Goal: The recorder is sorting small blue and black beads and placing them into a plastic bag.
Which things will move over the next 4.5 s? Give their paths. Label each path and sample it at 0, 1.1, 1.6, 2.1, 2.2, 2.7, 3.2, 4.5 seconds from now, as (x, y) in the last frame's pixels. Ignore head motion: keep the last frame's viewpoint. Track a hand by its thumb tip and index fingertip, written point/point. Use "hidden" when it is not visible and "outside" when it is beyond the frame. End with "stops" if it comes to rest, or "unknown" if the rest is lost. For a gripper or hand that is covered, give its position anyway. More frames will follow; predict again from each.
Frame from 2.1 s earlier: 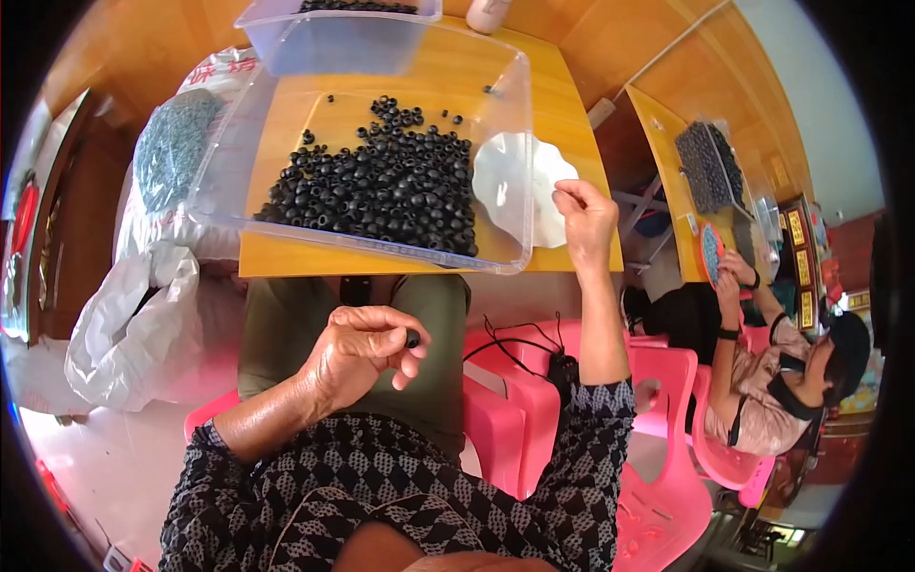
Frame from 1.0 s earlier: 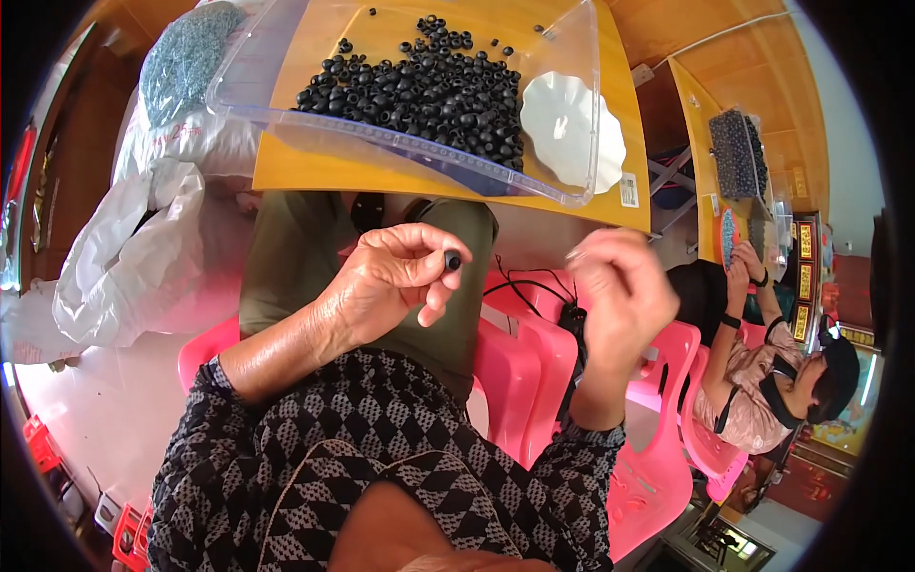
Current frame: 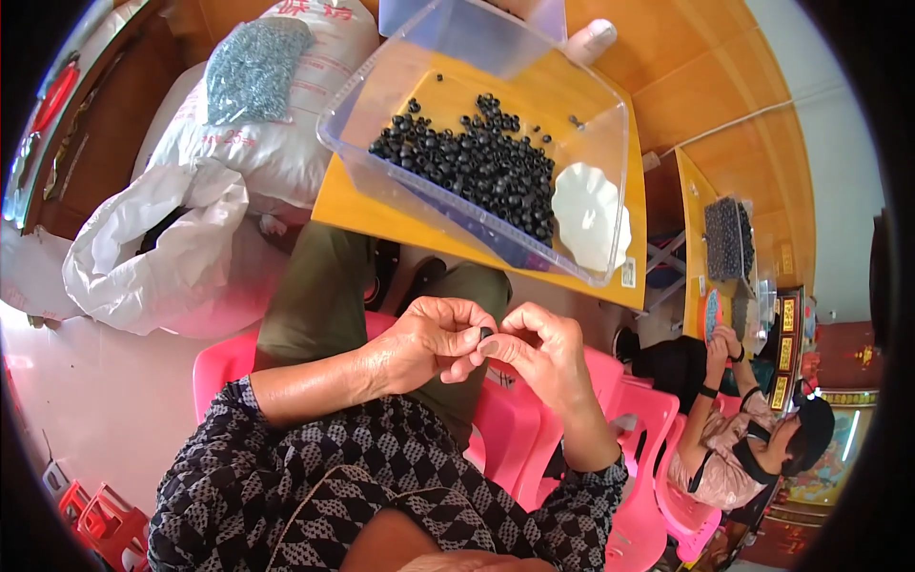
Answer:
black hollow bead: (486, 335) (470, 286) (476, 306) (482, 326) (483, 326) (481, 328) (478, 331) (484, 352)
small black plastic insert: hidden hidden (513, 167) (505, 321) (506, 329) (493, 333) (487, 337) hidden
left hand: (483, 328)/(489, 336) (465, 279)/(471, 291) (470, 297)/(476, 309) (476, 315)/(484, 328) (475, 318)/(483, 329) (474, 319)/(480, 325) (474, 324)/(477, 327) (477, 349)/(484, 348)
right hand: (488, 345)/(509, 342) (438, 85)/(446, 83) (509, 180)/(515, 164) (511, 330)/(517, 315) (513, 337)/(517, 321) (492, 344)/(501, 328) (485, 348)/(498, 331) (480, 361)/(488, 342)

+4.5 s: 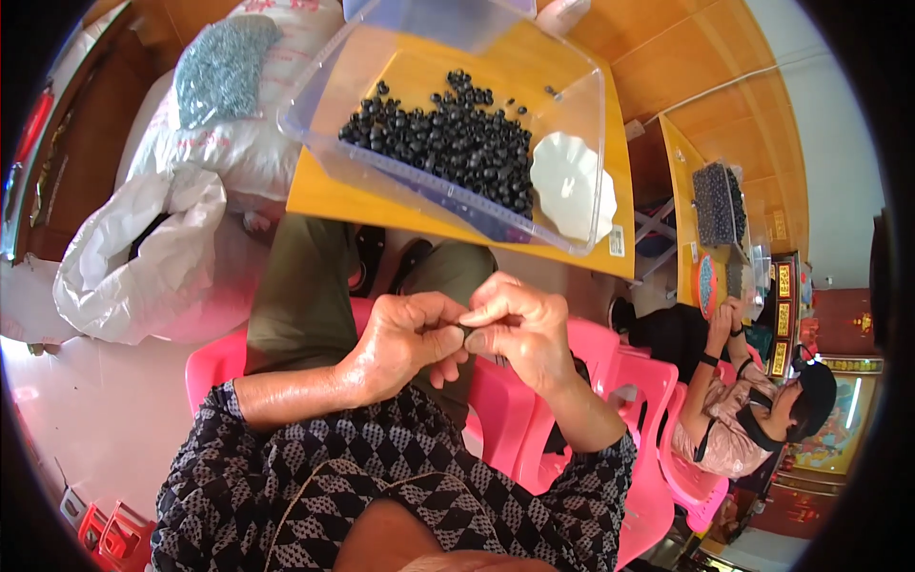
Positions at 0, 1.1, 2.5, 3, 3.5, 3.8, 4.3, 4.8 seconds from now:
black hollow bead: (466, 333) (529, 175) hidden hidden hidden hidden hidden hidden
black hollow bead: hidden hidden (471, 73) (499, 116) (529, 132) (524, 130) (482, 182) (455, 292)
left hand: (458, 331)/(467, 329) (524, 160)/(520, 175) (464, 81)/(456, 86) (496, 110)/(495, 113) (521, 141)/(537, 127) (521, 138)/(525, 130) (466, 161)/(479, 184) (451, 282)/(460, 293)
right hand: (462, 343)/(468, 322) (536, 191)/(536, 162) (578, 207)/(572, 198) (524, 141)/(518, 131) (543, 138)/(533, 132) (543, 140)/(538, 135) (488, 238)/(506, 235) (593, 242)/(600, 233)

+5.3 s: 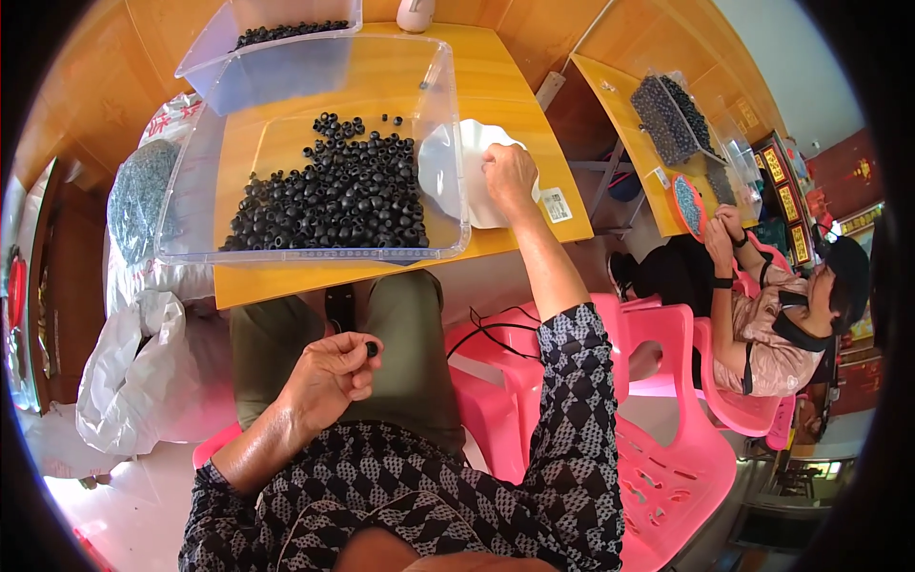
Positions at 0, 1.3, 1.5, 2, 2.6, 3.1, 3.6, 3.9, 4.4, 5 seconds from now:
black hollow bead: (372, 349) (391, 370) (389, 369) (376, 339) (360, 329) (347, 330) (367, 347) (374, 352) (372, 353) (376, 359)
small black plastic insert: hidden hidden hidden hidden hidden (378, 357) (397, 351) (387, 357) stops
left hand: (363, 343)/(375, 346) (384, 370)/(391, 361) (385, 371)/(391, 364) (363, 335)/(383, 340) (346, 326)/(365, 328) (333, 327)/(353, 328) (354, 345)/(371, 341) (365, 353)/(377, 345) (367, 355)/(374, 348) (372, 364)/(377, 353)
right hand: (487, 161)/(486, 156) (386, 389)/(402, 370) (388, 382)/(409, 363) (408, 348)/(415, 338) (369, 357)/(355, 345) (382, 365)/(384, 348) (396, 363)/(399, 343) (387, 370)/(393, 346) (384, 367)/(390, 346) (387, 370)/(393, 353)

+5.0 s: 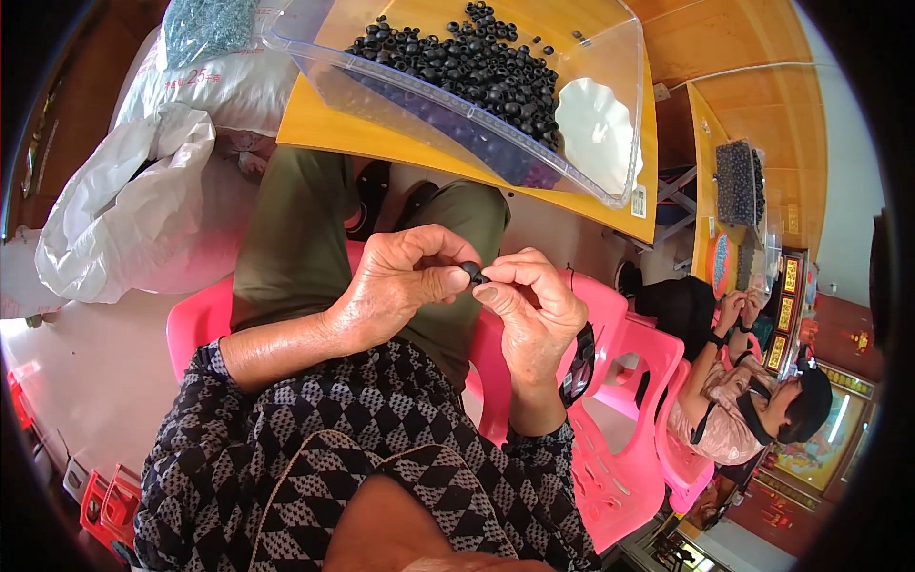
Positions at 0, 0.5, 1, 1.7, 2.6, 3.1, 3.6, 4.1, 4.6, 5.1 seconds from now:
clear bag of small blue metal parts: (209, 21) (209, 21) (209, 21) (209, 21) (209, 21) (209, 21) (209, 21) (209, 21) (209, 21) (134, 17)
black hollow bead: (470, 273) (473, 285) (477, 293) hidden hidden hidden hidden hidden hidden hidden
left hand: (466, 277)/(471, 266) (464, 288)/(475, 280) (468, 298)/(480, 288) outside unknown
right hand: (474, 288)/(493, 274) (472, 297)/(495, 284) (471, 298)/(502, 281) (516, 293)/(512, 292) (500, 283)/(498, 283) (461, 297)/(463, 297) (262, 194)/(261, 199) (227, 87)/(228, 88) (239, 4)/outside outside

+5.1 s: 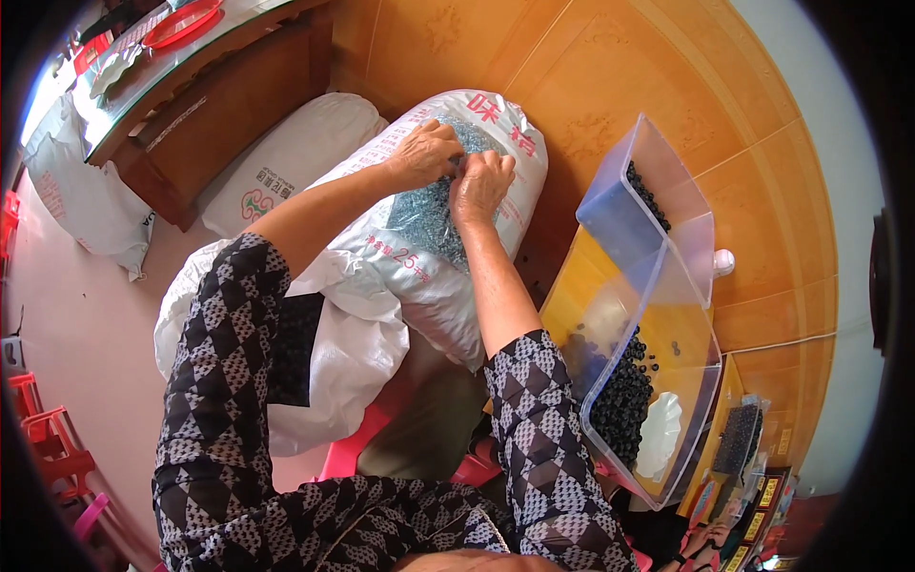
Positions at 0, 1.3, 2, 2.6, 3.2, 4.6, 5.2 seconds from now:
left hand: (453, 166)/(458, 155) (456, 165)/(458, 163) (461, 166)/(458, 165) (462, 160)/(458, 155) (447, 149)/(446, 146) (445, 170)/(440, 164) (433, 163)/(428, 161)
right hand: (463, 169)/(463, 166) (471, 160)/(475, 168) (473, 173)/(467, 171) (476, 176)/(466, 167) (465, 175)/(466, 169) (466, 181)/(474, 185) (481, 184)/(483, 186)

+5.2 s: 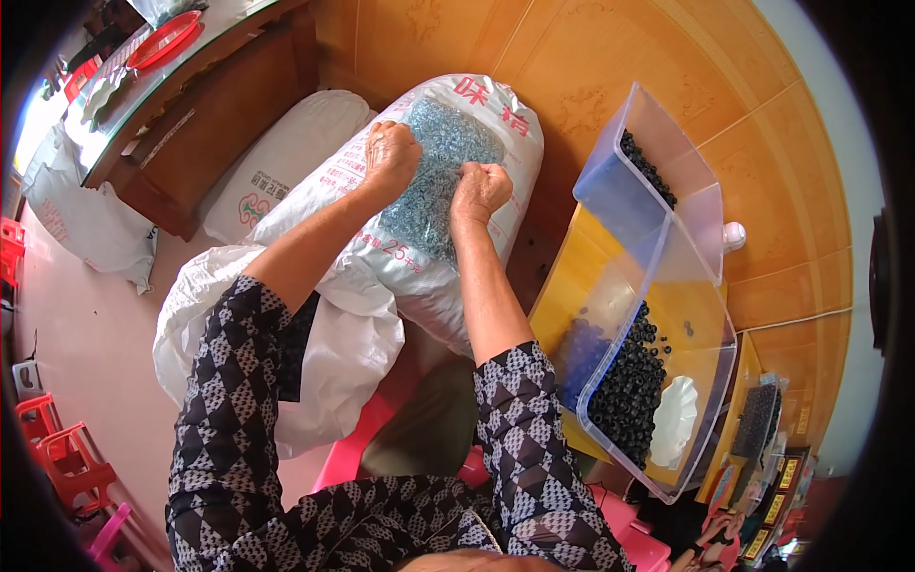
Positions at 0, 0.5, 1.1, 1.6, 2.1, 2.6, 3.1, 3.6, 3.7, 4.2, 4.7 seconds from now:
clear bag of small blue metal parts: (436, 177) (432, 180) (433, 179) (426, 179) (428, 183) (420, 185) (415, 194) (390, 230) (367, 236) (667, 392) (704, 399)
left hand: (414, 151)/(409, 149) (430, 153)/(424, 146) (415, 144)/(410, 138) (381, 117)/(365, 145) (407, 127)/(409, 156) (385, 137)/(379, 162) (378, 144)/(373, 161) (328, 155)/(329, 177) (295, 154)/(301, 171) (797, 248)/(729, 176) (744, 333)/(734, 341)
right hand: (467, 167)/(470, 169) (455, 165)/(458, 171) (461, 167)/(466, 172) (494, 164)/(489, 187) (474, 156)/(473, 176) (473, 158)/(464, 176) (476, 174)/(463, 193) (470, 202)/(449, 228) (475, 215)/(450, 243) (761, 379)/(741, 384) (757, 396)/(747, 391)

